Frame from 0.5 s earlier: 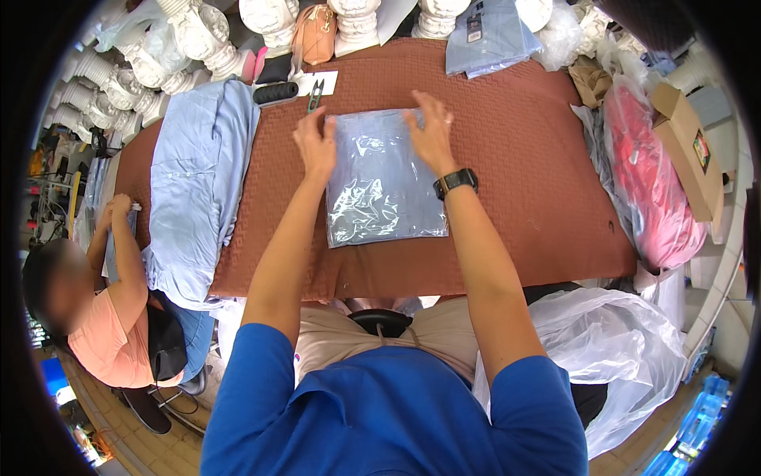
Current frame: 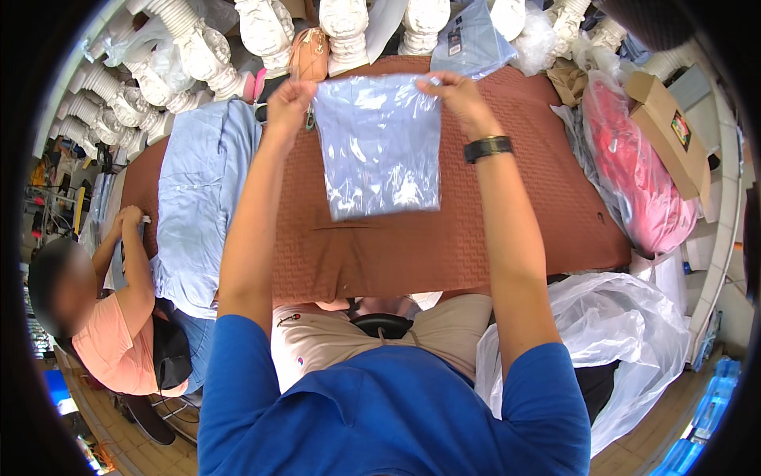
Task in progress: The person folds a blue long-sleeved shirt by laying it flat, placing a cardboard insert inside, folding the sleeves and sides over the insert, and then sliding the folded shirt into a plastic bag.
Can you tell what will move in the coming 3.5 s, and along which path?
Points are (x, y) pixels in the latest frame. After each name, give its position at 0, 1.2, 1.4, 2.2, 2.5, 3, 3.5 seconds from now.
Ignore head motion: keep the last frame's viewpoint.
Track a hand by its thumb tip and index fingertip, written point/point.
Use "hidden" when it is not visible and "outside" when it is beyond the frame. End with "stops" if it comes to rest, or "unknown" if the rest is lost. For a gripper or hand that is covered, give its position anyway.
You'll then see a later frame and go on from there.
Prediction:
folded blue shirt in clear plastic bag: (379, 146) (385, 173) (384, 175) (483, 56) (486, 19) (452, 37) (452, 37)
left hand: (311, 90)/(310, 92) (382, 181)/(379, 157) (351, 179)/(337, 154) (332, 252)/(313, 232) (330, 253)/(318, 242) stops
right hand: (415, 88)/(418, 83) (390, 170)/(391, 149) (417, 162)/(432, 151) (506, 40)/(512, 32) (493, 1)/outside (437, 67)/(444, 49) (378, 213)/(387, 194)

